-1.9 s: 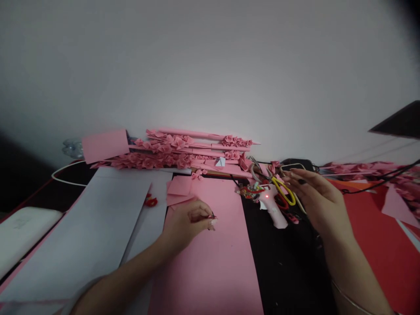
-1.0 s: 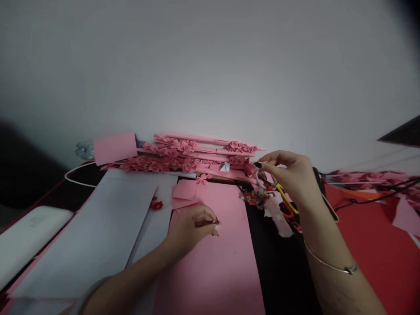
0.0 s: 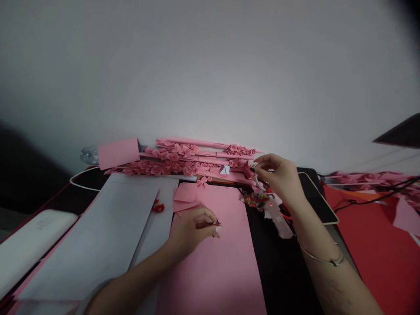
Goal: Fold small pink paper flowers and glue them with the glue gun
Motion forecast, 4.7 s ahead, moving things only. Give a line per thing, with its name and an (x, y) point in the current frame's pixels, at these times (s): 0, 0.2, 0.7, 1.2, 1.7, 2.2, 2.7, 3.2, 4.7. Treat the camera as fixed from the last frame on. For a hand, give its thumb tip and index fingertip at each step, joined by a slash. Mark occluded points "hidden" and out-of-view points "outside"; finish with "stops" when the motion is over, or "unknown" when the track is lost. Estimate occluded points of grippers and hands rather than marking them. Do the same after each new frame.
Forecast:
left hand: (221, 228)/(215, 226) (222, 229)/(214, 226) (222, 229)/(214, 225) (221, 228)/(215, 225) (221, 228)/(215, 224) (221, 229)/(215, 226) (220, 230)/(215, 225) (220, 230)/(216, 226) (224, 232)/(226, 229)
right hand: (256, 170)/(252, 162) (260, 173)/(249, 161) (261, 167)/(254, 157) (254, 166)/(254, 176) (259, 166)/(256, 170) (274, 164)/(267, 158) (265, 168)/(261, 176) (234, 223)/(227, 218) (229, 225)/(224, 226)

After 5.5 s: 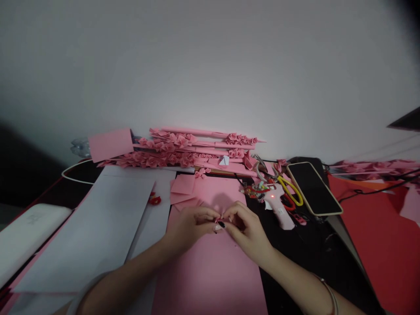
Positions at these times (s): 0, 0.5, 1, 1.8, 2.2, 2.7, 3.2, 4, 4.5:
left hand: (223, 229)/(223, 223) (222, 233)/(216, 228) (223, 236)/(221, 230) (223, 228)/(222, 221) (223, 233)/(220, 225) (222, 232)/(218, 226) (222, 231)/(217, 225) (220, 228)/(215, 217) (219, 230)/(218, 219)
right hand: (225, 221)/(225, 223) (221, 220)/(231, 224) (222, 226)/(232, 229) (224, 219)/(227, 219) (221, 223)/(228, 228) (221, 223)/(229, 230) (219, 222)/(229, 227) (222, 217)/(228, 222) (223, 222)/(228, 229)

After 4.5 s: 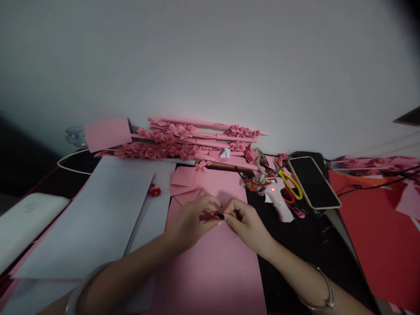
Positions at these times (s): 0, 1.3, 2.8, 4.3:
small pink paper flower: (220, 214) (219, 214) (221, 218) (208, 191)
left hand: (219, 221)/(219, 211) (219, 219)/(217, 212) (222, 224)/(216, 216) (214, 194)/(209, 190)
right hand: (223, 214)/(228, 220) (222, 212)/(228, 216) (221, 217)/(231, 219) (231, 207)/(235, 219)

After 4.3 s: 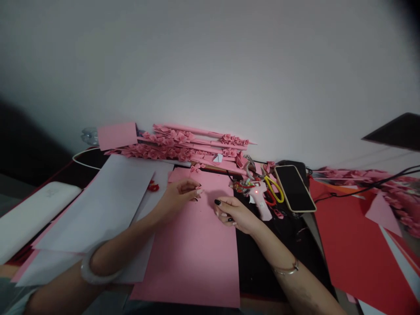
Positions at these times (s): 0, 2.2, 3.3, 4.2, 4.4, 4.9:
small pink paper square: hidden (185, 175) (212, 197) (209, 192) (208, 193) (204, 191)
left hand: (203, 191)/(200, 189) (179, 175)/(185, 176) (204, 198)/(211, 193) (204, 197)/(205, 202) (205, 198)/(205, 203) (205, 195)/(209, 199)
right hand: (216, 202)/(220, 213) (217, 200)/(223, 211) (217, 200)/(217, 208) (215, 196)/(213, 211) (216, 197)/(210, 201) (217, 204)/(206, 184)

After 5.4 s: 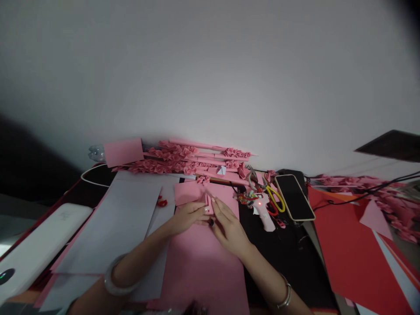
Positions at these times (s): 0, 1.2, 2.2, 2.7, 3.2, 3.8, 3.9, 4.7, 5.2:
small pink paper square: (209, 206) (214, 205) (217, 216) (216, 216) (216, 216) (216, 216) (216, 216) (214, 212) (213, 211)
left hand: (211, 208)/(215, 212) (214, 212)/(207, 222) (216, 223)/(209, 233) (214, 224)/(209, 234) (215, 225)/(209, 234) (215, 224)/(210, 234) (215, 222)/(210, 234) (213, 217)/(209, 229) (212, 217)/(207, 230)
right hand: (215, 223)/(212, 200) (223, 215)/(218, 201) (218, 212)/(227, 223) (218, 212)/(226, 223) (218, 213)/(227, 223) (217, 213)/(227, 224) (217, 213)/(226, 224) (217, 214)/(227, 226) (215, 218)/(226, 229)

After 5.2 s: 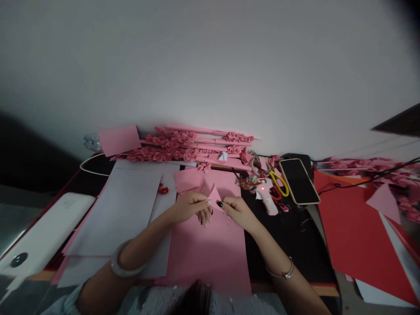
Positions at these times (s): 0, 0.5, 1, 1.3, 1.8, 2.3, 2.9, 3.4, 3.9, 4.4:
small pink paper square: (215, 197) (219, 214) (218, 218) (219, 210) (213, 194) (213, 197) (214, 206) (213, 201) (216, 205) (215, 207)
left hand: (214, 202)/(210, 215) (217, 218)/(210, 231) (218, 221)/(207, 234) (218, 212)/(211, 225) (216, 200)/(211, 212) (217, 201)/(212, 207) (214, 212)/(204, 214) (213, 202)/(210, 204) (210, 199)/(215, 199) (214, 204)/(214, 199)
right hand: (217, 203)/(228, 214) (218, 206)/(226, 217) (220, 200)/(228, 215) (225, 197)/(221, 197) (219, 203)/(212, 191) (220, 201)/(213, 201) (220, 203)/(215, 200) (220, 202)/(219, 199) (226, 204)/(220, 202) (218, 204)/(217, 200)

